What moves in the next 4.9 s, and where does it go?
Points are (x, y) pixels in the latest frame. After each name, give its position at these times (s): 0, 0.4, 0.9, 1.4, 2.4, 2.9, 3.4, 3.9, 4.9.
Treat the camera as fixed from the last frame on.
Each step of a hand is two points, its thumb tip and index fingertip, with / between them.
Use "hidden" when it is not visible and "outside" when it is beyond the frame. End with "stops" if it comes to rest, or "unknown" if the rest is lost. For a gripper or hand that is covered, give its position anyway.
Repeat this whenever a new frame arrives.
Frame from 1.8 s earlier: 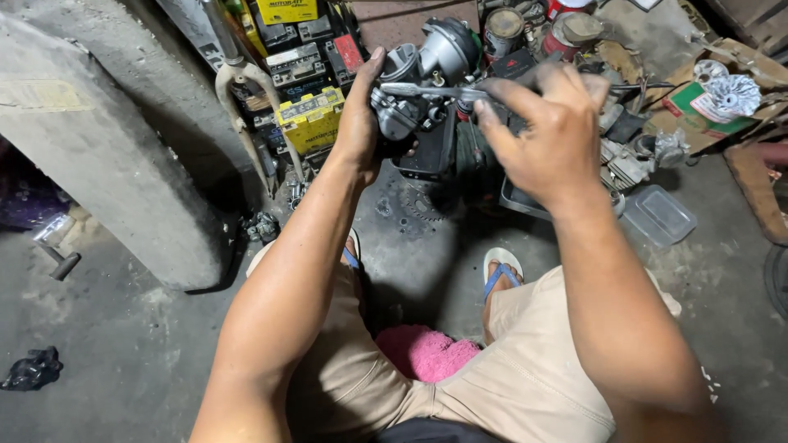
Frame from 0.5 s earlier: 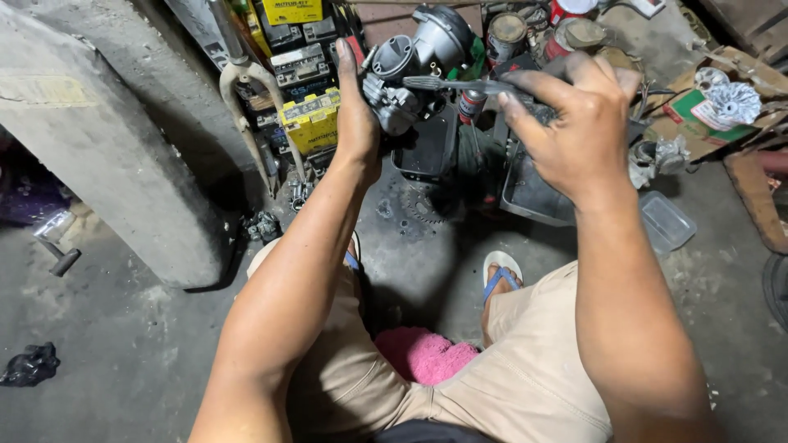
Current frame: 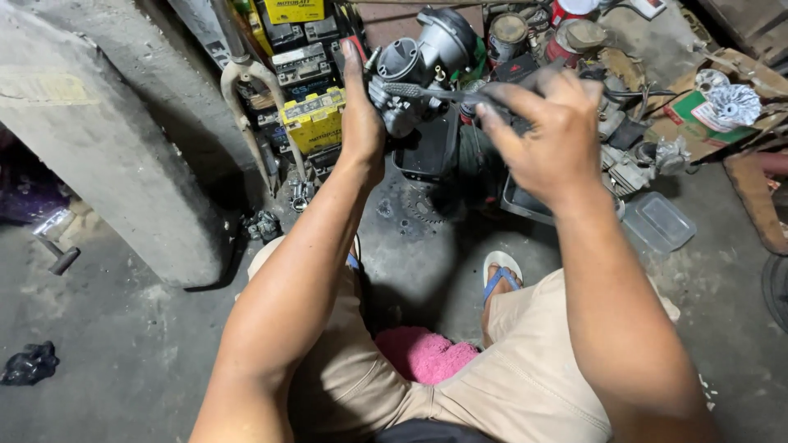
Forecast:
silver metal carburetor: (416, 71) (414, 71) (414, 70) (415, 71) (409, 65) (408, 64) (406, 63) (413, 65) (381, 40)
gray toothbrush: (478, 98) (479, 96) (488, 93) (486, 90) (505, 77) (501, 67) (464, 104) (501, 83) (508, 72)
left hand: (348, 54)/(362, 46) (341, 51)/(388, 45) (342, 50)/(382, 44) (340, 53)/(379, 42) (330, 54)/(346, 48) (341, 54)/(398, 45) (353, 61)/(380, 109) (356, 57)/(391, 58) (374, 47)/(336, 53)
right hand: (479, 109)/(487, 89) (481, 109)/(489, 88) (492, 105)/(502, 89) (490, 104)/(501, 85) (517, 85)/(527, 66) (520, 80)/(530, 68) (476, 122)/(479, 108) (511, 95)/(523, 85) (527, 85)/(528, 79)

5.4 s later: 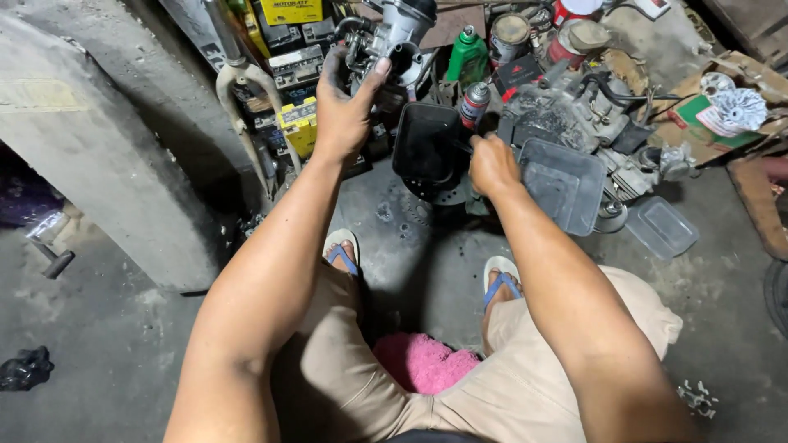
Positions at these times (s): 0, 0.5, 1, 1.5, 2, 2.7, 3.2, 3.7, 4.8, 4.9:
silver metal carburetor: (387, 52) (380, 45) (375, 33) (373, 23) (375, 30) (389, 42) (397, 48) stops
gray toothbrush: (463, 145) (488, 97) (515, 55) (510, 71) (503, 63) (482, 77) (485, 80) (502, 73) (469, 91) (472, 95)
left hand: (382, 65)/(346, 44) (375, 52)/(354, 49) (380, 54)/(334, 37) (368, 51)/(356, 51) (374, 45)/(346, 42) (400, 64)/(348, 39) (410, 75)/(356, 38) (379, 50)/(357, 54) (406, 73)/(349, 40) (408, 75)/(349, 39)
right hand: (486, 164)/(474, 150) (503, 97)/(499, 99) (533, 64)/(536, 70) (524, 79)/(528, 83) (522, 71)/(526, 74) (493, 92)/(504, 77) (493, 85)/(521, 86) (515, 73)/(528, 96) (484, 93)/(520, 128) (487, 94)/(522, 127)

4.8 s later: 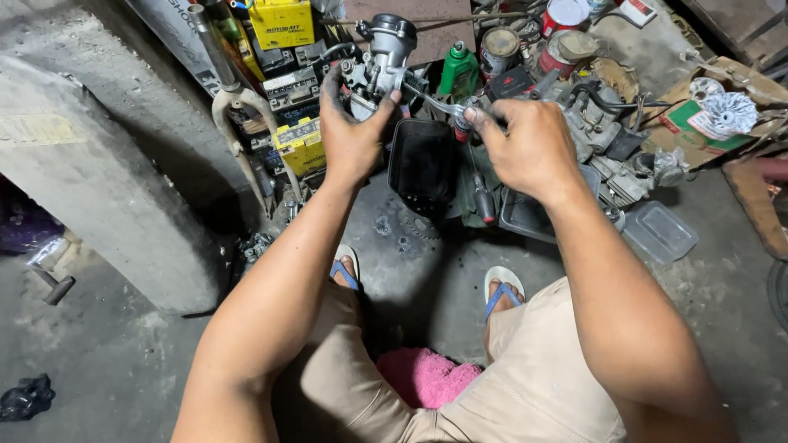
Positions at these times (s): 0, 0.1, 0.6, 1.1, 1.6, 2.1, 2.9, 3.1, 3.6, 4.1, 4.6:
silver metal carburetor: (379, 71) (380, 71) (392, 71) (396, 72) (395, 71) (390, 68) (385, 67) (394, 74) (387, 76) (376, 74) (372, 71)
gray toothbrush: (456, 111) (459, 114) (489, 90) (482, 81) (488, 71) (486, 75) (485, 67) (470, 72) (454, 75) (462, 80) (488, 75)
left hand: (393, 95)/(336, 65) (395, 97)/(336, 64) (389, 95)/(347, 63) (387, 93)/(357, 63) (386, 88)/(372, 65) (364, 80)/(369, 75) (350, 73)/(376, 65) (365, 78)/(391, 74) (343, 75)/(383, 61) (328, 73)/(386, 68) (323, 73)/(382, 67)
right hand: (471, 112)/(508, 144) (473, 113)/(510, 143) (492, 99)/(499, 83) (498, 93)/(493, 74) (504, 84)/(504, 64) (505, 91)/(503, 69) (497, 86)/(502, 62) (483, 89)/(482, 66) (480, 94)/(472, 69) (481, 93)/(478, 71) (507, 85)/(502, 65)

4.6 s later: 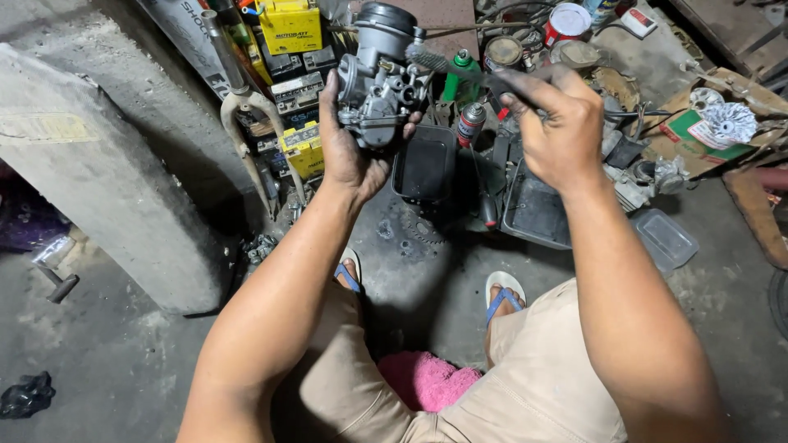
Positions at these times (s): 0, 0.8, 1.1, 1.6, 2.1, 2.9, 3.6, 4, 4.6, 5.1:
gray toothbrush: (491, 82) (466, 85) (479, 91) (474, 93) (465, 109) (457, 131) (469, 138) (463, 133) (448, 131) (432, 140)
left hand: (332, 79)/(388, 74) (333, 80)/(385, 74) (336, 81)/(372, 71) (339, 81)/(373, 75) (342, 79)/(368, 74) (326, 88)/(368, 84) (327, 90)/(383, 87) (329, 89)/(375, 83) (337, 92)/(366, 81) (342, 92)/(374, 85)
right hand: (510, 93)/(505, 73) (494, 107)/(481, 80) (528, 117)/(491, 84) (528, 120)/(492, 88) (504, 132)/(482, 104) (474, 159)/(471, 136) (487, 164)/(483, 140) (477, 159)/(474, 135) (461, 160)/(461, 131) (446, 169)/(441, 143)

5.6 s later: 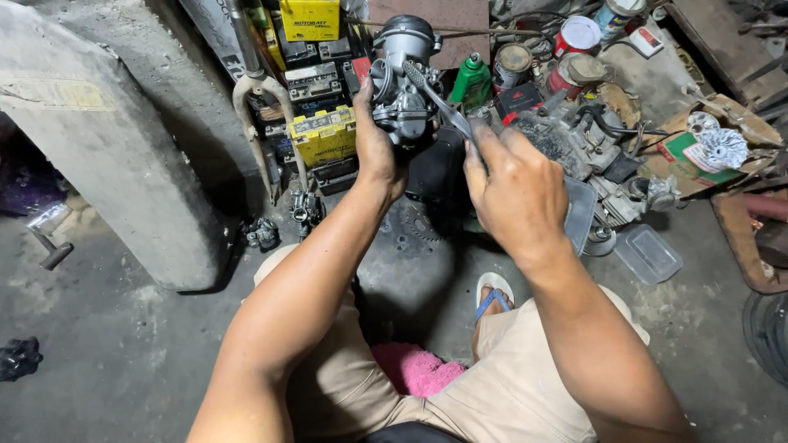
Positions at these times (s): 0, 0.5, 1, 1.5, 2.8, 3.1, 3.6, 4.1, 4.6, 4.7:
silver metal carburetor: (404, 81) (407, 86) (422, 92) (408, 84) (412, 93) (418, 97) stops
gray toothbrush: (457, 119) (494, 93) (505, 101) (504, 95) (496, 98) (507, 112) (506, 103) (516, 90) (482, 120) (468, 130)
left hand: (368, 81)/(405, 87) (365, 82)/(425, 93) (377, 78)/(432, 99) (362, 75)/(424, 90) (370, 77)/(425, 99) (382, 78)/(408, 89) (383, 80)/(433, 115) stops
right hand: (470, 149)/(472, 121) (511, 125)/(512, 103) (553, 131)/(522, 98) (537, 114)/(525, 92) (544, 128)/(514, 96) (549, 136)/(521, 111) (523, 118)/(522, 100) (539, 110)/(533, 99) (497, 139)/(500, 121) (485, 149)/(487, 132)

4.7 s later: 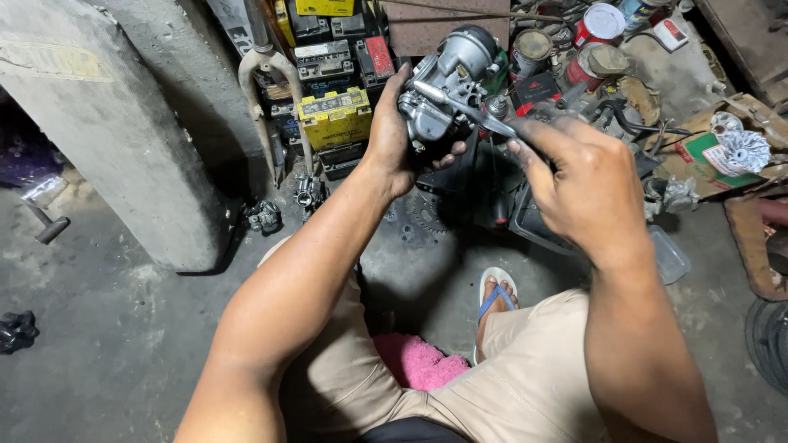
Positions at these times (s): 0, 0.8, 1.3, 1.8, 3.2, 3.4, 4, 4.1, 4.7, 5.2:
silver metal carburetor: (445, 87) (448, 88) (446, 88) (449, 87) (443, 75) (442, 76) (445, 68) (447, 66) (456, 69) (441, 62)
gray toothbrush: (496, 124) (496, 122) (500, 116) (496, 124) (529, 110) (513, 131) (524, 130) (531, 118) (554, 114) (556, 120)
left hand: (405, 65)/(461, 103) (390, 62)/(464, 103) (383, 62)/(452, 97) (376, 61)/(421, 60) (404, 64)/(400, 81) (404, 64)/(393, 80) (421, 70)/(389, 63) (428, 75)/(392, 58) (455, 94)/(413, 49) (386, 59)/(414, 70)
right hand: (513, 146)/(517, 127) (512, 140)/(515, 124) (516, 132)/(518, 117) (508, 140)/(519, 125) (548, 129)/(555, 114) (530, 151)/(542, 137) (543, 148)/(553, 130) (547, 136)/(557, 124) (571, 132)/(580, 119) (577, 136)/(580, 126)

